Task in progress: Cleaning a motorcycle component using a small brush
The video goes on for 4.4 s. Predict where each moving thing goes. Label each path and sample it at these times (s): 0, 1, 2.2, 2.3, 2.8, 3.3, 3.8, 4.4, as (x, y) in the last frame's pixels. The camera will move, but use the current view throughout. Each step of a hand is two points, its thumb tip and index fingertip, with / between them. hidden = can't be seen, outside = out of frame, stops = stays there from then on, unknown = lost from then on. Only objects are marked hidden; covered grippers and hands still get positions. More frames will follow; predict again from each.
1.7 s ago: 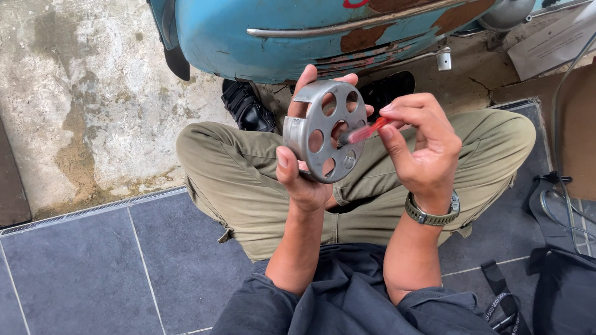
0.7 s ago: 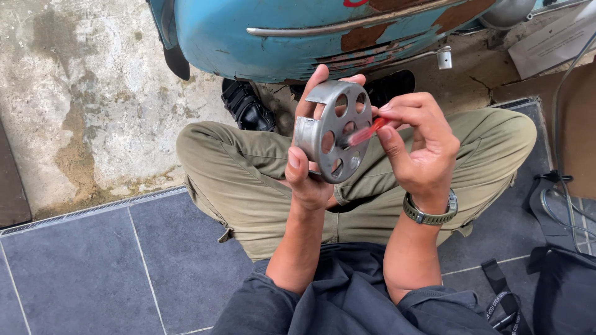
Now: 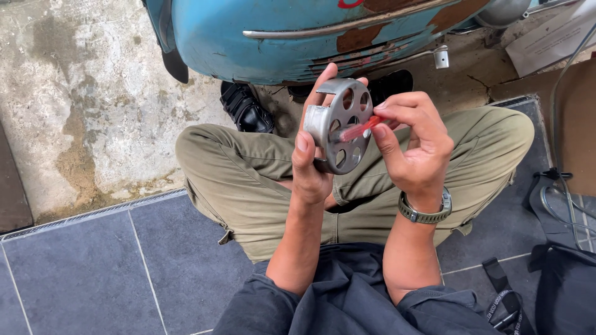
small red-handled brush: (366, 126) (372, 114) (376, 115) (381, 108) (382, 105) (382, 110) stops
left hand: (306, 137)/(333, 70) (296, 138)/(329, 67) (296, 143)/(335, 69) (296, 144)/(335, 71) (297, 146)/(337, 71) stops
right hand: (377, 122)/(376, 113) (380, 115)/(382, 103) (383, 113)/(385, 101) (388, 109)/(390, 97) stops

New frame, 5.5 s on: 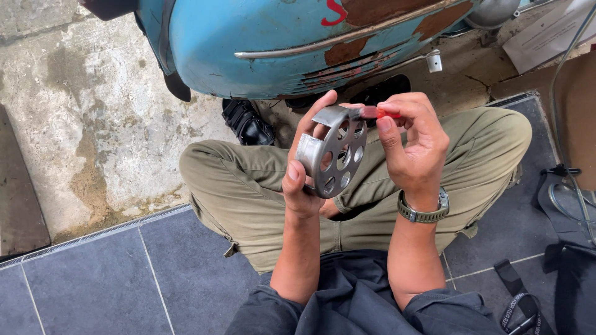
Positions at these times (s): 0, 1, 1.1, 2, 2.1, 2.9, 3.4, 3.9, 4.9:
small red-handled brush: (379, 113) (381, 110) (382, 110) (381, 111) (383, 110) (375, 128) (378, 118) (381, 115) (378, 120)
left hand: (294, 169)/(331, 93) (301, 171)/(333, 96) (301, 170)/(333, 96) (313, 168)/(340, 93) (313, 168)/(337, 94) (320, 167)/(342, 93) stops

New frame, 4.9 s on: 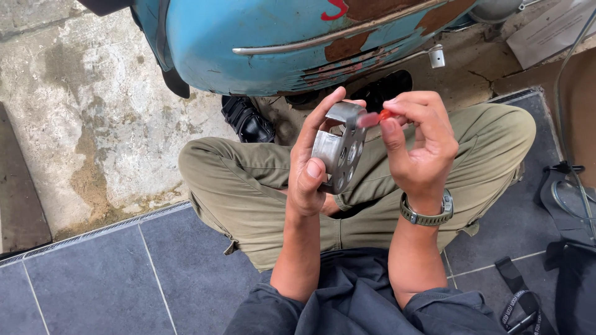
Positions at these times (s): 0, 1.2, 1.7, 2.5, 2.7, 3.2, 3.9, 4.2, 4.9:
small red-handled brush: (379, 117) (369, 138) (378, 114) (369, 135) (377, 123) (375, 123) (371, 127) (374, 119) (365, 136)
left hand: (319, 168)/(341, 91) (319, 166)/(343, 88) (312, 166)/(337, 89) (317, 166)/(341, 90) (317, 166)/(341, 90) (315, 166)/(342, 90) (306, 166)/(332, 88) (306, 168)/(333, 89) (310, 155)/(334, 85)
right hand: (385, 118)/(387, 107) (372, 133)/(376, 114) (382, 119)/(384, 107) (374, 129)/(378, 113) (383, 123)/(386, 109) (381, 123)/(382, 108) (377, 126)/(379, 112) (382, 121)/(384, 107) (371, 131)/(373, 116)

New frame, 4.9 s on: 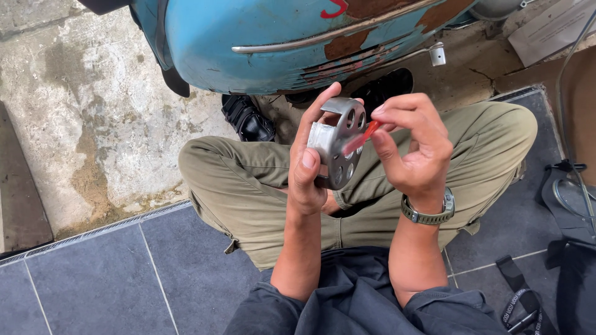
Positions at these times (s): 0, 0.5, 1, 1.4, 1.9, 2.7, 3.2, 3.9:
round silver metal clutch basket with holes: (336, 143) (336, 141) (339, 140) (341, 137) (337, 134) (348, 129) stops
small red-handled brush: (365, 136) (374, 115) (374, 112) (366, 131) (367, 123) (385, 118) (378, 131) (373, 138)
left hand: (309, 155)/(334, 84) (311, 156)/(336, 83) (319, 154)/(337, 86) (321, 146)/(335, 84) (313, 136)/(333, 87) (359, 160)/(327, 82) (367, 164)/(326, 84) (368, 167)/(325, 86)
right hand: (371, 130)/(373, 116) (381, 117)/(383, 103) (380, 113)/(383, 102) (373, 126)/(376, 112) (378, 120)/(379, 108) (394, 115)/(398, 103) (390, 122)/(393, 111) (390, 130)/(392, 116)

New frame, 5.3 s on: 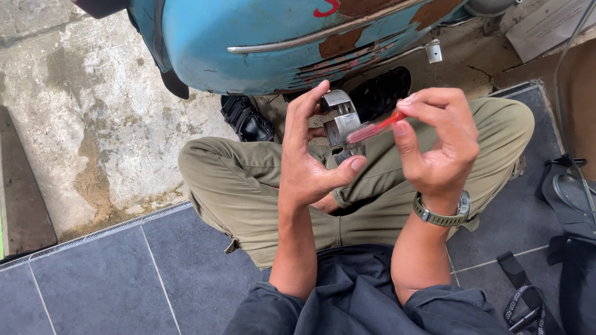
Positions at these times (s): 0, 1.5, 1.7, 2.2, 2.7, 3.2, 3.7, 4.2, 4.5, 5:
round silver metal clutch basket with holes: (344, 128) (347, 131) (351, 133) (352, 134) (350, 134) (347, 132) (354, 135) (350, 134) stops
left hand: (368, 162)/(322, 82) (371, 166)/(328, 84) (374, 167)/(331, 85) (376, 172)/(332, 85) (374, 172)/(330, 85) (371, 169)/(326, 84) (377, 173)/(335, 87) (373, 172)/(329, 85) stops

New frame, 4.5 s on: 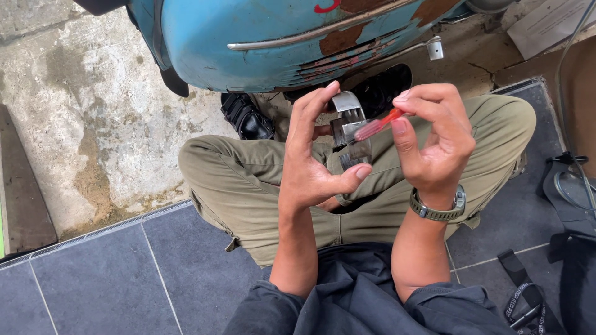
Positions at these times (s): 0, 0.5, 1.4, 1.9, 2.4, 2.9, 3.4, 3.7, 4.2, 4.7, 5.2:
small red-handled brush: (382, 123) (384, 117) (385, 117) (382, 123) (384, 124) (386, 119) (386, 129) (386, 129) (385, 127) (384, 129) (383, 142)
left hand: (373, 171)/(331, 84) (372, 170)/(328, 83) (370, 175)/(334, 86) (367, 176)/(336, 85) (369, 181)/(340, 88) (368, 182)/(343, 87) (368, 184)/(344, 89) (369, 184)/(343, 89) (368, 185)/(344, 89) (365, 185)/(343, 90) (363, 188)/(344, 91)
right hand: (393, 116)/(396, 101) (397, 112)/(402, 99) (395, 115)/(397, 100) (392, 117)/(392, 103) (391, 118)/(392, 104) (394, 116)/(393, 100) (391, 121)/(392, 106) (393, 121)/(392, 105) (392, 120)/(392, 107) (392, 122)/(392, 107) (388, 131)/(388, 113)

